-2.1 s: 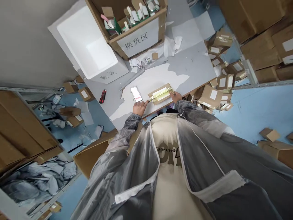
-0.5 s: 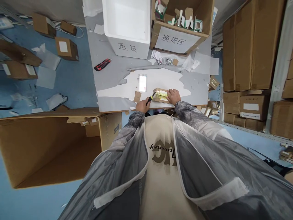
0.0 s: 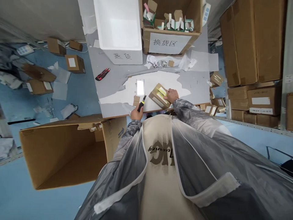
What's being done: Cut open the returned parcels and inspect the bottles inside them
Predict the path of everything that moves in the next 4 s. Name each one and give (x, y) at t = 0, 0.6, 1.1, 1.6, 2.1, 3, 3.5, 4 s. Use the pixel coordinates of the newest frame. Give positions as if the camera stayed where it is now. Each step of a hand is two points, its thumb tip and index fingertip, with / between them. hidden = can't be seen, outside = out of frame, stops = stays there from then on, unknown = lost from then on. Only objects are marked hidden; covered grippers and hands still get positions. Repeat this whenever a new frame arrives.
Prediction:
small cardboard parcel with yellow tape: (161, 96) (168, 92) (167, 93) (168, 93) (167, 93) (166, 95) (167, 98) (164, 100)
black and yellow utility knife: (141, 104) (159, 86) (152, 103) (157, 102) (156, 101) (159, 107) (130, 101) (128, 101)
left hand: (143, 107)/(141, 102) (160, 90)/(155, 84) (155, 103)/(151, 99) (157, 104)/(154, 100) (158, 107)/(154, 101) (160, 113)/(158, 106) (136, 104)/(128, 102) unknown
right hand: (164, 97)/(166, 90) (169, 94)/(173, 89) (166, 95)/(164, 89) (167, 96)/(166, 90) (165, 96)/(165, 90) (162, 96)/(165, 92) (169, 97)/(167, 86) (166, 101)/(167, 90)

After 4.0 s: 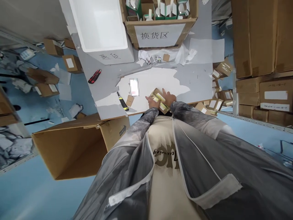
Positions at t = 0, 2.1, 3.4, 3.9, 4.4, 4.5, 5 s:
small cardboard parcel with yellow tape: (159, 100) (152, 96) (160, 91) stops
right hand: (161, 101)/(163, 89) (159, 99)/(159, 101) (167, 94)/(167, 96) (167, 94)/(165, 94) (167, 93)/(164, 93) stops

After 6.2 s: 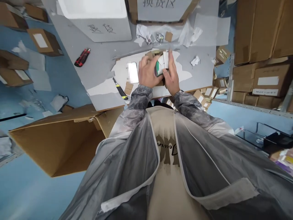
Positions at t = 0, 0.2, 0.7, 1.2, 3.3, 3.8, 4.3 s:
small cardboard parcel with yellow tape: (158, 56) (164, 57) (180, 58) (190, 41) stops
green and white product box: (161, 64) (162, 57) (160, 56) (155, 77) (150, 79) (160, 83) (169, 86)
pink bottle: hidden hidden hidden hidden (166, 79) (179, 74) (175, 72)
left hand: (168, 73)/(159, 57) (167, 70)/(158, 49) (166, 70)/(153, 48) (161, 83)/(146, 68) (148, 73)/(133, 69) unknown
right hand: (165, 69)/(171, 47) (164, 65)/(171, 40) (163, 78)/(164, 65) (153, 79)/(150, 79) (162, 83)/(164, 76) (173, 77)/(172, 75) (182, 82)/(177, 70)

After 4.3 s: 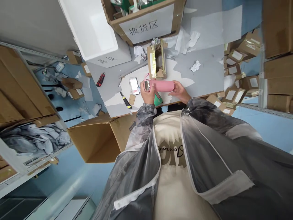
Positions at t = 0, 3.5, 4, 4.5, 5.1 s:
green and white product box: (157, 99) (160, 84) (153, 79) (147, 89) (144, 80)
pink bottle: (161, 86) (118, 97) (128, 124) (127, 107) (113, 80)
left hand: (156, 80)/(152, 80) (118, 111)/(103, 79) (137, 136)/(125, 123) (143, 120)/(128, 96) (111, 85)/(117, 67)
right hand: (167, 96)/(168, 83) (162, 79)/(155, 79) (154, 74)/(149, 73) (149, 77)/(142, 81) (174, 65)/(163, 69)

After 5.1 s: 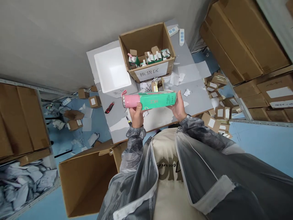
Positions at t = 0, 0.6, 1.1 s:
green and white product box: (157, 100) (151, 100) (138, 39)
left hand: (139, 102)/(138, 93) (147, 99)/(135, 90) (140, 33)/(130, 29)
right hand: (177, 89)/(169, 92) (161, 89)/(158, 96) (162, 60)/(159, 62)

